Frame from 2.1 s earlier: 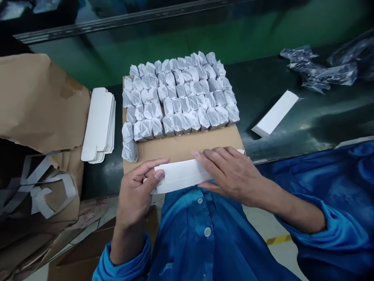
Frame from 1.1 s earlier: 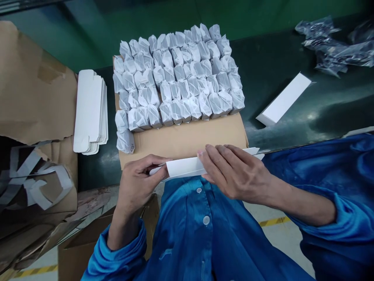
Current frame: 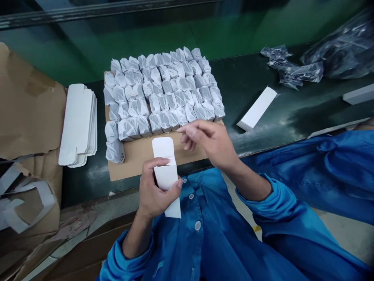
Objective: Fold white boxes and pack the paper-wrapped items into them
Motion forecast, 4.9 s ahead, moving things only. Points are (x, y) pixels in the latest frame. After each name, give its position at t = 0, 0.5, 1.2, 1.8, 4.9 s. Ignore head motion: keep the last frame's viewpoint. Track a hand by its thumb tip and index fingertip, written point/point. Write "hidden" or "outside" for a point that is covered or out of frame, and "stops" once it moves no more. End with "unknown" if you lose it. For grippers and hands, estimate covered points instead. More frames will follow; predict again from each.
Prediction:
white cardboard box: (168, 181) (170, 182) (149, 174) (120, 199) (255, 120)
white cardboard box: (75, 123) (75, 123) (75, 123) (75, 123) (168, 170)
left hand: (180, 179)/(166, 162) (181, 173)/(149, 149) (145, 169)/(122, 159) (114, 207)/(111, 189) unknown
right hand: (178, 137)/(172, 141) (164, 162)/(165, 157) (166, 189)/(161, 156) (99, 157)/(105, 163) (180, 161)/(169, 159)

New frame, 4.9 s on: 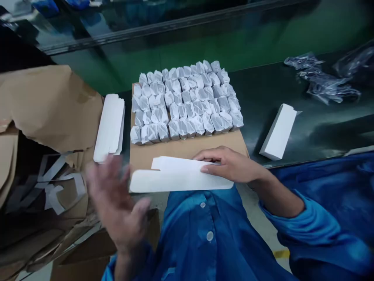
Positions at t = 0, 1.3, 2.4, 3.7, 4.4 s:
white cardboard box: (182, 176) (200, 182) (179, 192) (167, 190) (177, 186)
right hand: (197, 168)/(187, 165) (205, 182)/(193, 169) (188, 142)/(187, 153) (174, 186)/(172, 160) (183, 171)/(177, 164)

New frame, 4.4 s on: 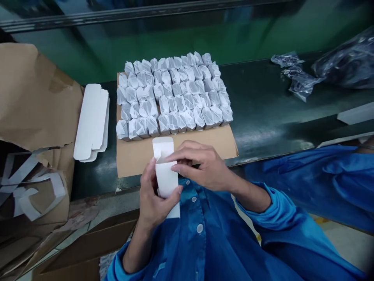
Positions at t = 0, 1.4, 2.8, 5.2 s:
white cardboard box: (168, 180) (168, 189) (124, 171) (240, 116)
paper-wrapped item: (122, 130) (122, 130) (167, 127) hidden
left hand: (179, 185)/(151, 159) (179, 186)/(152, 159) (151, 170)/(159, 155) (155, 189)/(145, 192)
right hand: (174, 164)/(168, 158) (170, 175)/(164, 173) (152, 135)/(140, 121) (198, 162)/(188, 140)

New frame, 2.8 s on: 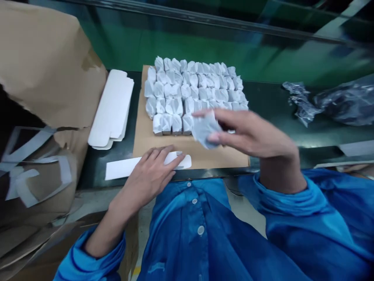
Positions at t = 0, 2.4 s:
white cardboard box: (143, 166) (299, 132)
left hand: (170, 169)/(181, 155) (201, 189)/(202, 191)
right hand: (195, 135)/(182, 119) (242, 168)/(231, 145)

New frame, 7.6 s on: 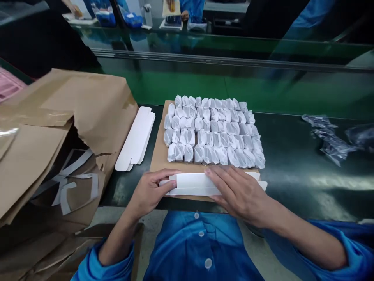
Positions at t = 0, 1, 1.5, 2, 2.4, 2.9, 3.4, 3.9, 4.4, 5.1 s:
white cardboard box: (205, 184) (210, 215) (206, 198) (200, 201) (199, 201) (194, 208) (169, 190) (159, 188) (161, 189) (167, 190)
paper-wrapped item: (172, 153) (172, 153) (172, 153) (172, 153) (172, 153) (172, 153) (172, 153) (160, 147) (225, 181) (198, 187)
left hand: (179, 181)/(182, 175) (212, 207)/(176, 173) (201, 207)/(184, 186) (201, 206)/(199, 189) (203, 202)/(182, 168) (200, 204)/(190, 169) (172, 194)/(168, 174) (165, 196)/(167, 175) (182, 192)/(197, 192) (187, 200)/(197, 203)
right hand: (212, 193)/(204, 173) (217, 202)/(209, 186) (212, 207)/(204, 194) (208, 173)/(204, 181) (201, 185)/(198, 181) (199, 190)/(195, 190) (181, 202)/(171, 185) (162, 152)/(163, 146) (225, 190)/(228, 176) (209, 191)/(199, 180)

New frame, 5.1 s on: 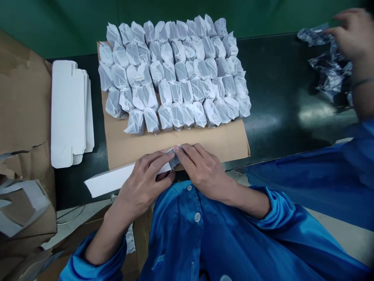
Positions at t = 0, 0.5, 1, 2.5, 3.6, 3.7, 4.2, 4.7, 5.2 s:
white cardboard box: (129, 176) (197, 157) (286, 96) hidden hidden hidden hidden hidden hidden
white cardboard box: (68, 113) (68, 113) (64, 110) (190, 179) (179, 192) (180, 195) (179, 195) (177, 192) (170, 187)
left hand: (162, 176)/(175, 176) (152, 176)/(143, 161) (65, 143)/(65, 132) (152, 174)/(155, 174) (191, 188)/(180, 171) (192, 187)/(182, 170) (190, 186)/(183, 178) (191, 184)/(173, 173) (181, 177)/(148, 168)

